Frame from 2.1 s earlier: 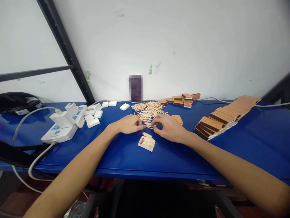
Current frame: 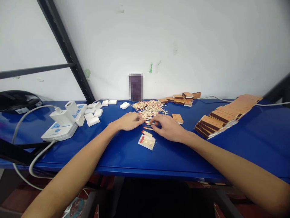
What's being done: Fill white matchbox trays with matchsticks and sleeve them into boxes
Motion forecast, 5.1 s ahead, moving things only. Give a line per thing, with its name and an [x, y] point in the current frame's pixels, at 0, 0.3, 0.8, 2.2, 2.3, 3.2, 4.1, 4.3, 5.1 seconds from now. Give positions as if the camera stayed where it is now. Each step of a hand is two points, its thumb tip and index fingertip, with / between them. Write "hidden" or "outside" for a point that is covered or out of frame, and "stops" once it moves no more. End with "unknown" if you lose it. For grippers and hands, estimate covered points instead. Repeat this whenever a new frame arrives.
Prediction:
white matchbox tray: [147, 142] [147, 142] [147, 142] [151, 138] stops
small bunch of red-tipped matchsticks: [148, 125] [148, 126] hidden [149, 126] [149, 125] [153, 130] [153, 135] [150, 136] hidden
left hand: [145, 122]/[137, 126] [145, 132]/[140, 129] [145, 144]/[142, 138] [148, 127]/[146, 127] [149, 126]/[146, 126] [152, 131]/[148, 135] [152, 138]/[152, 140] [147, 128]/[149, 130] [141, 127]/[139, 129]
right hand: [153, 126]/[151, 126] [152, 127]/[151, 129] [147, 134]/[151, 134] [150, 127]/[152, 128] [151, 127]/[152, 127] [156, 133]/[158, 133] [155, 138]/[156, 136] [154, 136]/[156, 134] [150, 143]/[149, 140]

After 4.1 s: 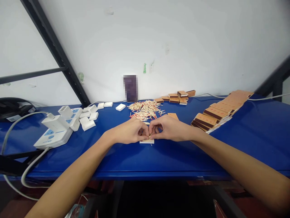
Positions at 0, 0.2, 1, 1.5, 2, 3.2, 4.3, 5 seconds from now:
left hand: [148, 139]/[148, 141] [143, 130]/[145, 131] [137, 129]/[135, 131] [144, 134]/[143, 137] [144, 141]/[136, 140] [139, 123]/[133, 130] [142, 128]/[141, 129] [140, 125]/[140, 126]
right hand: [151, 139]/[152, 137] [150, 137]/[152, 134] [147, 145]/[145, 142] [153, 125]/[151, 124] [149, 134]/[149, 135] [150, 144]/[146, 138] [148, 126]/[149, 127] [146, 126]/[148, 127]

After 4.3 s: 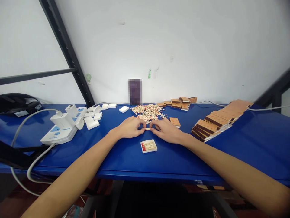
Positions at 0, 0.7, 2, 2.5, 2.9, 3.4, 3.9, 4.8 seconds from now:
left hand: [144, 130]/[143, 131] [143, 127]/[142, 128] [138, 120]/[142, 119] [138, 124]/[143, 124] [140, 126]/[143, 125] [146, 127]/[145, 129] [137, 121]/[138, 122] [139, 121]/[138, 121]
right hand: [151, 129]/[151, 130] [149, 128]/[150, 129] [153, 125]/[146, 122] [151, 124]/[147, 124] [152, 123]/[152, 126] [150, 123]/[151, 125] [150, 124]/[148, 128] [148, 124]/[143, 123]

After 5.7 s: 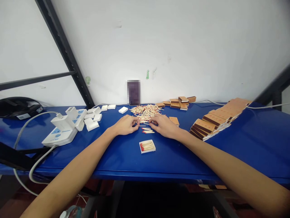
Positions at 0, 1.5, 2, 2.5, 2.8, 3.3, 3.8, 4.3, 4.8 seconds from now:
left hand: [138, 126]/[138, 127] [137, 127]/[143, 125] [138, 128]/[146, 130] [138, 127]/[145, 128] [138, 126]/[145, 127] [138, 126]/[145, 127] [139, 125]/[144, 127] [143, 129]/[145, 128] [146, 131]/[144, 131]
right hand: [151, 124]/[150, 126] [149, 126]/[146, 129] [148, 130]/[145, 131] [149, 131]/[145, 131] [149, 132]/[146, 133] [150, 132]/[146, 133] [150, 133]/[146, 135] [149, 133]/[144, 129] [148, 130]/[149, 131]

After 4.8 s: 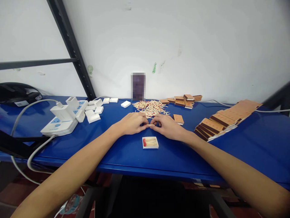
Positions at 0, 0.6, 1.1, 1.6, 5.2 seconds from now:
left hand: [149, 126]/[147, 126] [146, 127]/[143, 127] [146, 129]/[144, 127] [145, 129]/[143, 128] [151, 135]/[152, 133]
right hand: [150, 126]/[151, 127] [150, 125]/[151, 126] [152, 126]/[149, 126] [151, 127]/[147, 126] [127, 149]/[133, 152]

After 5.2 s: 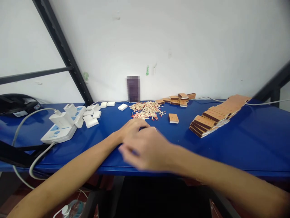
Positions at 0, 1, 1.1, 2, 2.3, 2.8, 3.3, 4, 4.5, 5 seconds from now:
white matchbox tray: hidden [148, 133] [148, 133] [148, 136] [149, 138] stops
few red-tipped matchsticks: hidden hidden hidden hidden [138, 117] [138, 118] [141, 124] [139, 124] [142, 126] [144, 125]
left hand: [148, 136]/[149, 134] [148, 138]/[149, 130] [147, 139]/[150, 129] [148, 141]/[154, 134] [148, 145]/[157, 134] [132, 118]/[134, 117] [134, 122]/[135, 123] [133, 114]/[137, 116] [137, 128]/[139, 128] [139, 127]/[142, 129]
right hand: [124, 151]/[130, 153] [151, 138]/[143, 135] [151, 137]/[144, 134] [159, 116]/[157, 119] [151, 120]/[146, 119] [148, 123]/[141, 122] [151, 126]/[147, 127] [146, 125]/[139, 127] [151, 130]/[145, 133] [150, 130]/[147, 132]

